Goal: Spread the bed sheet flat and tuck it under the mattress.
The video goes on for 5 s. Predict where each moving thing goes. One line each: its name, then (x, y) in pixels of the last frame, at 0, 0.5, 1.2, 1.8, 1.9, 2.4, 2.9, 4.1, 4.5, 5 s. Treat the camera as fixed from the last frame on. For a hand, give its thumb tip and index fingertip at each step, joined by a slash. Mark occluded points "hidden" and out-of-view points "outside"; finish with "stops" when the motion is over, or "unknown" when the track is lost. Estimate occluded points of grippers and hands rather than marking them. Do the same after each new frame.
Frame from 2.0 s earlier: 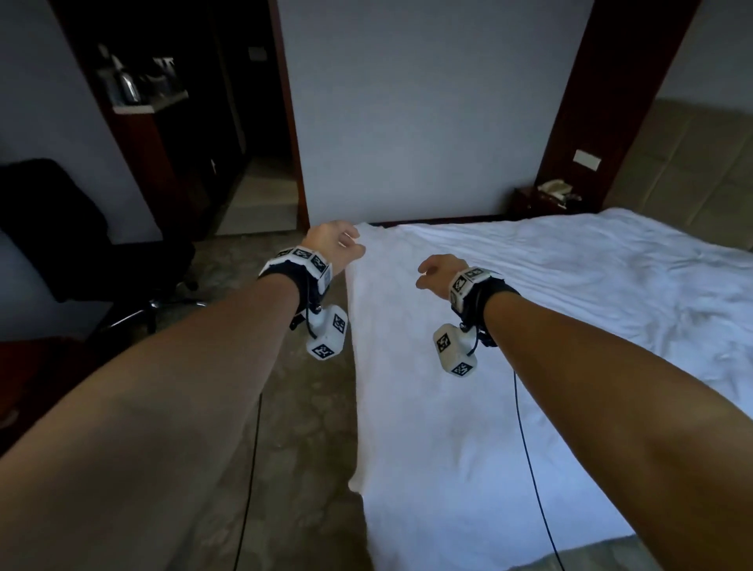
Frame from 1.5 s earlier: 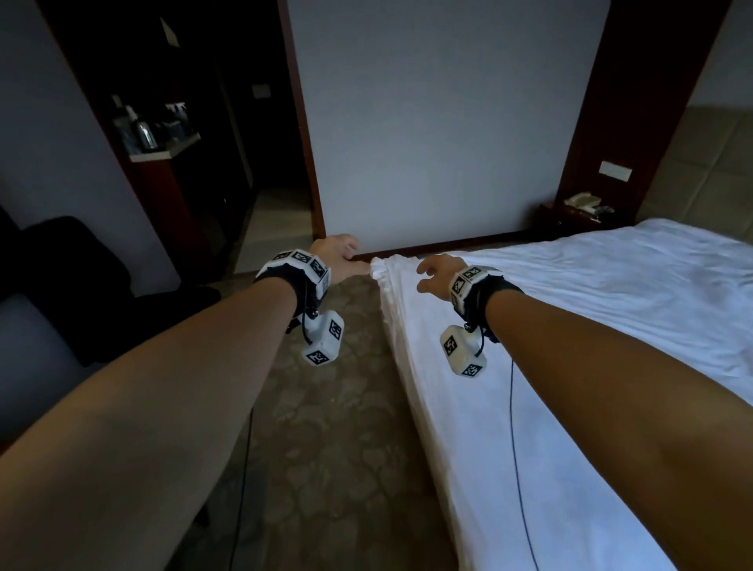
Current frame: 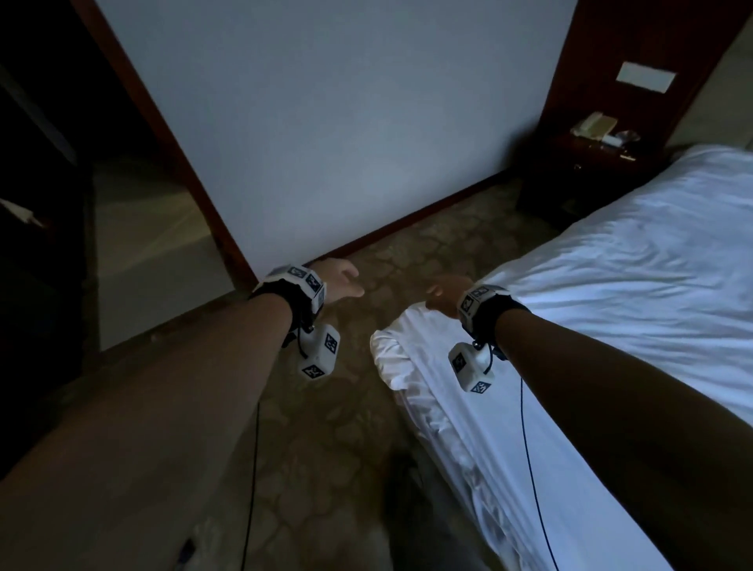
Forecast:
white duvet: (647, 312) (647, 312) (506, 334) (472, 357) (472, 360) (467, 369) (480, 359) (630, 250) outside outside
left hand: (365, 291)/(357, 274) (385, 256)/(382, 254) (394, 313)/(396, 318) (371, 332)/(367, 334) (377, 328)/(372, 331) (406, 335)/(397, 339) (398, 324)/(394, 324) (484, 252)/(529, 229) (605, 313)/(618, 315) outside
right hand: (430, 300)/(435, 297) (421, 273)/(426, 272) (398, 340)/(414, 333) (383, 348)/(384, 355) (380, 351)/(381, 356) (398, 358)/(398, 371) (393, 356)/(391, 387) (499, 272)/(501, 269) (624, 358)/(647, 348) outside

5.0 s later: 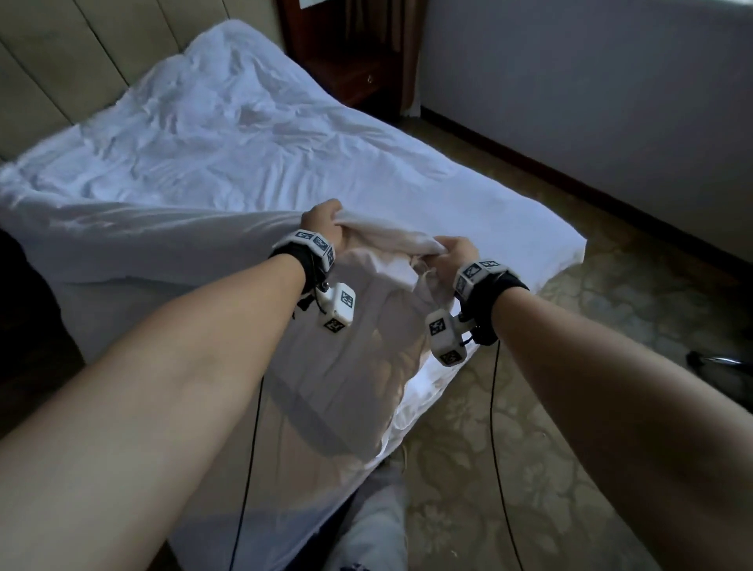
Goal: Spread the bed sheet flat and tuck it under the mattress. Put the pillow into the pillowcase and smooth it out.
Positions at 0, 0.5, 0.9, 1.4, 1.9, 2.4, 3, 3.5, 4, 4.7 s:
white duvet: (282, 177) (360, 153) (413, 196) (416, 199) (238, 130) stops
left hand: (336, 228)/(338, 227) (440, 195)/(444, 198) (451, 236)/(452, 240) (456, 252)/(446, 240) (411, 247)/(389, 235) (163, 315)/(111, 292) outside outside outside outside
right hand: (429, 263)/(415, 259) (501, 239)/(493, 235) (501, 273)/(499, 269) (485, 261)/(479, 254) (423, 258)/(415, 252) (208, 306)/(195, 294) outside outside outside outside

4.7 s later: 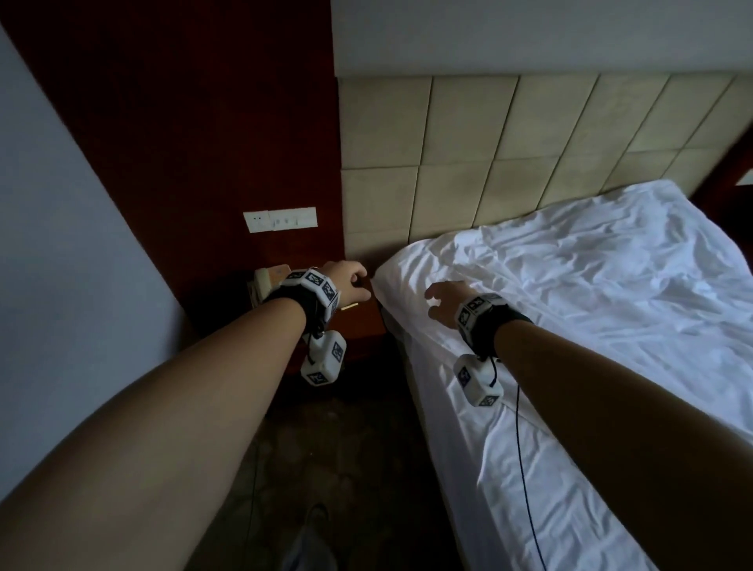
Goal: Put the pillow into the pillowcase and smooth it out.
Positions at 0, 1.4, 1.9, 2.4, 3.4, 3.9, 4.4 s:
white duvet: (624, 294) (624, 294) (493, 279) (525, 261) (634, 214) (660, 197) (688, 201)
left hand: (372, 294)/(364, 274) (399, 290)/(415, 280) (410, 283)/(421, 281) (416, 272)/(426, 266) (531, 177)/(533, 184) unknown
right hand: (430, 309)/(426, 295) (424, 306)/(435, 287) (437, 296)/(436, 294) (460, 267)/(458, 269) (557, 194)/(561, 190) (607, 169)/(602, 170) (641, 165)/(634, 166)

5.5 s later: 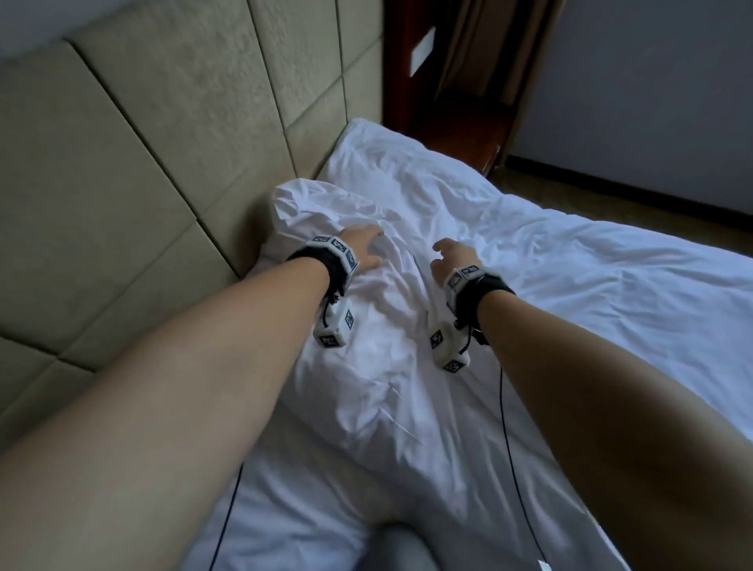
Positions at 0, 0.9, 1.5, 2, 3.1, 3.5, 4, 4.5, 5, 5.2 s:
white duvet: (524, 277) (524, 277) (524, 277) (524, 277) (524, 277) (671, 399) (661, 377) outside stops
left hand: (380, 259)/(379, 228) (585, 560)/(582, 464) outside outside (642, 486)/(626, 422) (599, 386)/(597, 384) (632, 349)/(626, 329) outside outside unknown
right hand: (440, 258)/(437, 245) outside outside outside (701, 522)/(689, 457) (691, 430)/(672, 420) (682, 365)/(674, 342) outside outside unknown

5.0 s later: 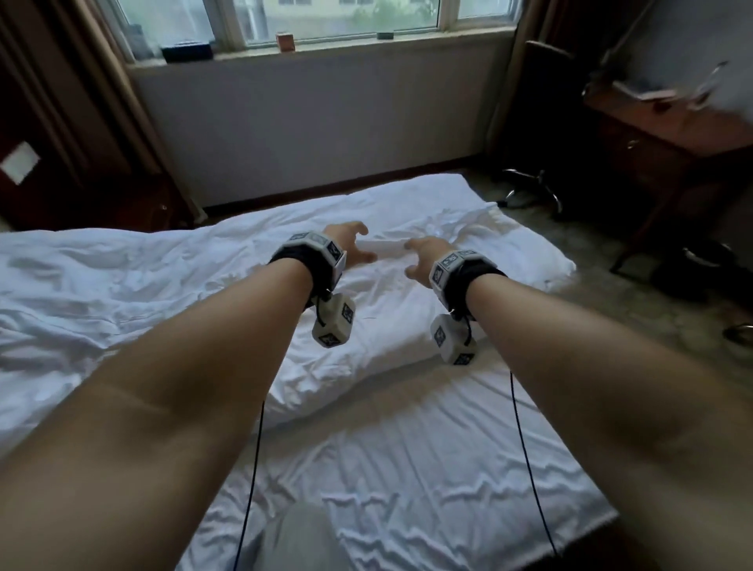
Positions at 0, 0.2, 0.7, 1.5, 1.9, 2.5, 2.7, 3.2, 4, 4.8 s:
white duvet: (253, 277) (253, 277) (253, 277) (253, 277) (253, 277) (253, 277) (253, 277) (483, 259) (313, 238) (313, 238)
left hand: (374, 254)/(363, 232) (426, 254)/(412, 231) (550, 231)/(529, 205) (703, 179)/(672, 161) (712, 194)/(676, 181) (622, 241)/(593, 232) (591, 261)/(563, 251) (559, 296)/(553, 294) (597, 218)/(570, 221) (502, 90)/(479, 90)
right hand: (409, 265)/(406, 241) (468, 264)/(464, 239) (591, 247)/(586, 220) (733, 194)/(713, 175) (744, 200)/(721, 187) (638, 235)/(616, 229) (606, 251)/(586, 244) (565, 281)/(554, 284) (594, 213)/(575, 216) (508, 92)/(492, 87)

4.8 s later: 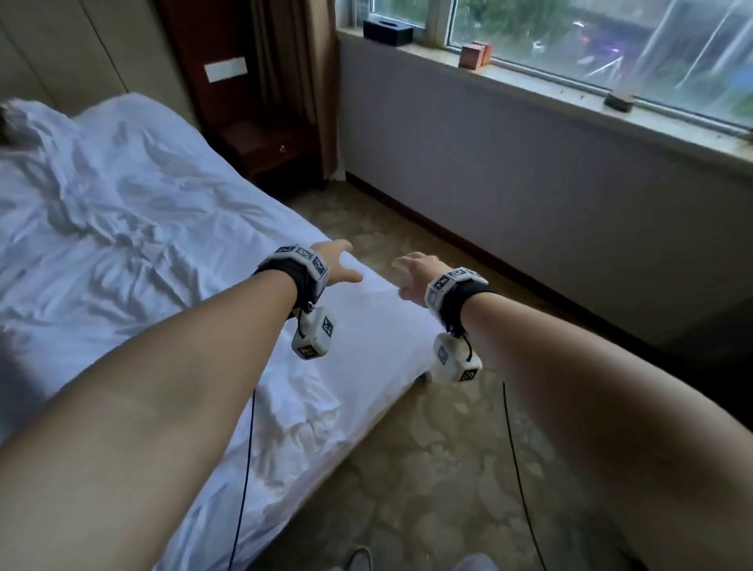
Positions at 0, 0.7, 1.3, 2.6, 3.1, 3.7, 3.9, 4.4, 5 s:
white duvet: (165, 253) (165, 253) (165, 253) (165, 253) (165, 253) (223, 352) (227, 337) (188, 428) (188, 428)
left hand: (362, 275)/(346, 246) (405, 168)/(376, 153) (372, 118)/(347, 113) (276, 263)/(261, 283) (280, 321)/(249, 339) (276, 358)/(252, 357) (289, 355)/(273, 358) (264, 302)/(247, 318) (181, 232)/(170, 241)
right hand: (401, 290)/(395, 261) (441, 170)/(426, 151) (392, 119)/(377, 108) (264, 234)/(245, 245) (250, 292)/(231, 310) (238, 323)/(233, 338) (257, 319)/(251, 330) (245, 268)/(234, 285) (188, 215)/(176, 228)

